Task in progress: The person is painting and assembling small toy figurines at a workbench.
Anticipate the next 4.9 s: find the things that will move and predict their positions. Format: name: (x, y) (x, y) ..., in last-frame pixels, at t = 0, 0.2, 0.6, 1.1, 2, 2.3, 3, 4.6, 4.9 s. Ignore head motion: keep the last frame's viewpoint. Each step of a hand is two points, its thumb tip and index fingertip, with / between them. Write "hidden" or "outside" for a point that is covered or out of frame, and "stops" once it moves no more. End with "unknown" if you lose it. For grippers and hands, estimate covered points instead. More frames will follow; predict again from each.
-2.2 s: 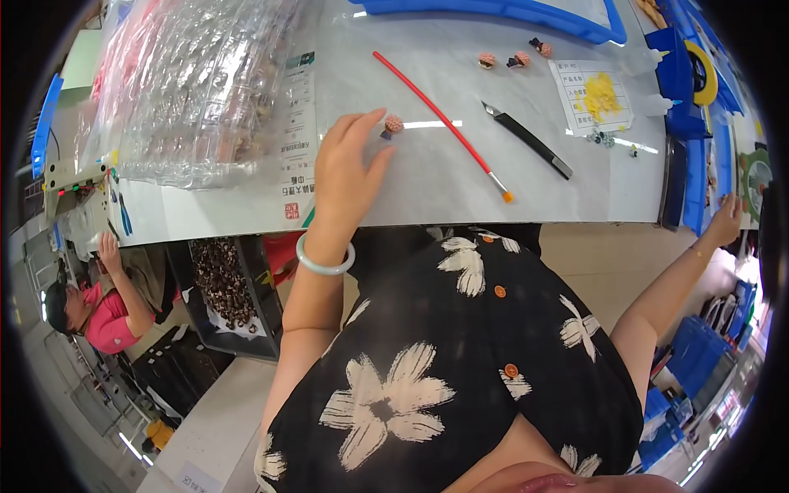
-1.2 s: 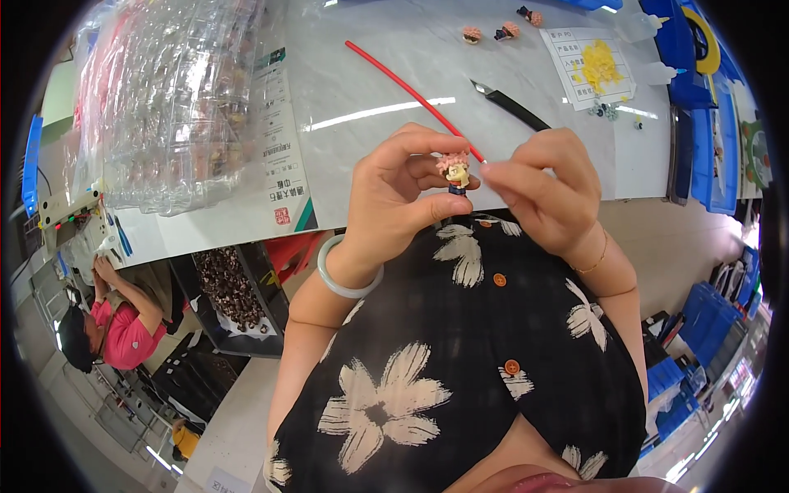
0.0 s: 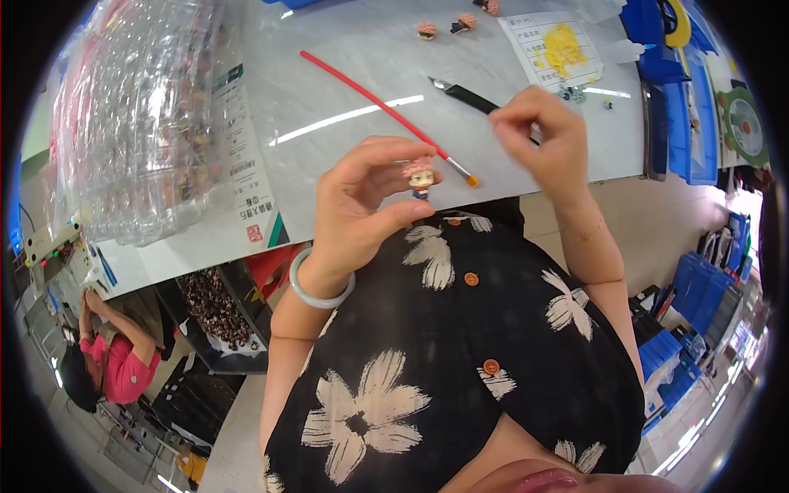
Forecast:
pink-haired toy figurine: (420, 179) (423, 170) (425, 167) (415, 161) (428, 183) (419, 178) (420, 176) (441, 163) (446, 162)
red paintbrush: (394, 115) (394, 115) (394, 115) (394, 115) (394, 115) (394, 115) (394, 115) (630, 216) (640, 216)
left hand: (435, 210)/(427, 148) (437, 205)/(421, 138) (440, 204)/(424, 136) (431, 196)/(412, 127) (442, 214)/(427, 149) (433, 217)/(406, 141) (436, 210)/(418, 142) (434, 193)/(432, 138) (451, 193)/(432, 148)
right hand: (509, 125)/(505, 121) (584, 55)/(585, 53) (586, 62)/(588, 58) (479, 117)/(480, 95) (481, 102)/(476, 81) (483, 102)/(475, 83) (472, 112)/(465, 90) (575, 189)/(559, 160) (566, 183)/(552, 175)

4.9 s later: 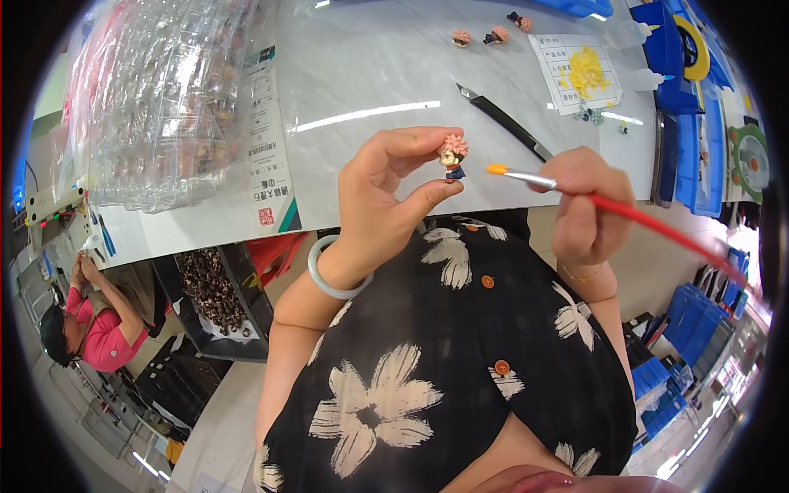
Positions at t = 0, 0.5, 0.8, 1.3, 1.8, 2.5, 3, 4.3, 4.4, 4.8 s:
pink-haired toy figurine: (452, 157) (439, 120) outside hidden hidden hidden hidden hidden hidden hidden
red paintbrush: (629, 212) (435, 120) (455, 117) (465, 132) (441, 131) stops
clear plastic blister tray: (159, 101) (159, 101) (159, 101) (159, 101) (103, 90) hidden outside outside outside outside
yellow tape strip: hidden hidden hidden hidden hidden hidden hidden (516, 28) (539, 63) (591, 112)
left hand: (455, 186)/(441, 142) (444, 148)/(430, 91) (486, 12)/outside unknown
right hand: (564, 184)/(550, 176) (496, 165)/(504, 153) (514, 163)/(520, 144) (553, 193)/(557, 177) (493, 183)/(498, 166) (491, 178)/(498, 164) (698, 74)/(620, 22) (671, 159)/(690, 157) (670, 149)/(691, 141) (650, 131)/(672, 114)

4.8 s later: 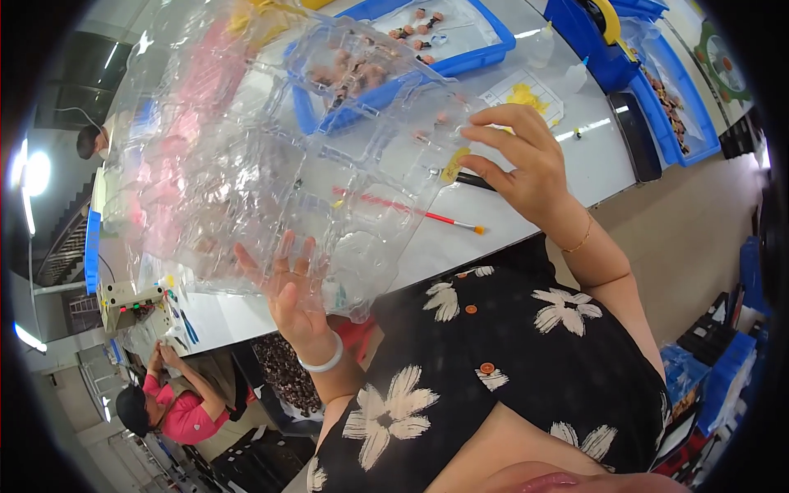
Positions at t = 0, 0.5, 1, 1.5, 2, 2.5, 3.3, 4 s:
clear plastic blister tray: (277, 160) (286, 163) (275, 131) (332, 22) (348, 13) (311, 16) (275, 38) (275, 38)
yellow tape strip: (454, 166) (436, 185) (501, 195) (641, 179) (525, 97) hidden hidden hidden
left hand: (292, 287)/(242, 244) (293, 298)/(241, 257) (271, 251)/(247, 215) (314, 52)/(322, 50) (334, 18)/(339, 23) (347, 54)/(347, 47) (185, 248)/(186, 246) (185, 219)/(183, 223)
right hand: (465, 162)/(469, 140) (462, 177)/(470, 172) (520, 189)/(523, 188) (630, 175)/(628, 175) (527, 109)/(533, 106) (465, 94)/(457, 68) (422, 225)/(402, 218) (429, 213)/(414, 206)

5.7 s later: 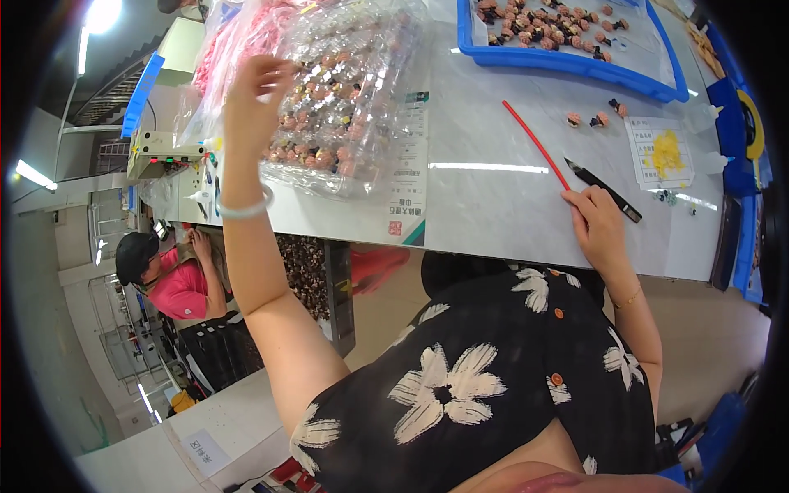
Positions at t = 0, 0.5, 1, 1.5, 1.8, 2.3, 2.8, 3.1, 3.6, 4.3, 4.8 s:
pink-haired toy figurine: hidden hidden hidden (286, 92) (457, 116) (501, 137) stops
pink-haired toy figurine: hidden hidden hidden hidden hidden hidden hidden hidden (303, 93) (484, 149) (483, 150)
left hand: (297, 79)/(291, 68) (502, 147)/(501, 132) (295, 78)/(287, 86) (287, 88)/(287, 80) (452, 123)/(465, 106) (344, 38)/(339, 35) (318, 89)/(319, 88) (307, 93)/(313, 88) (312, 95)/(311, 90) (489, 143)/(489, 135) (328, 86)/(324, 82)

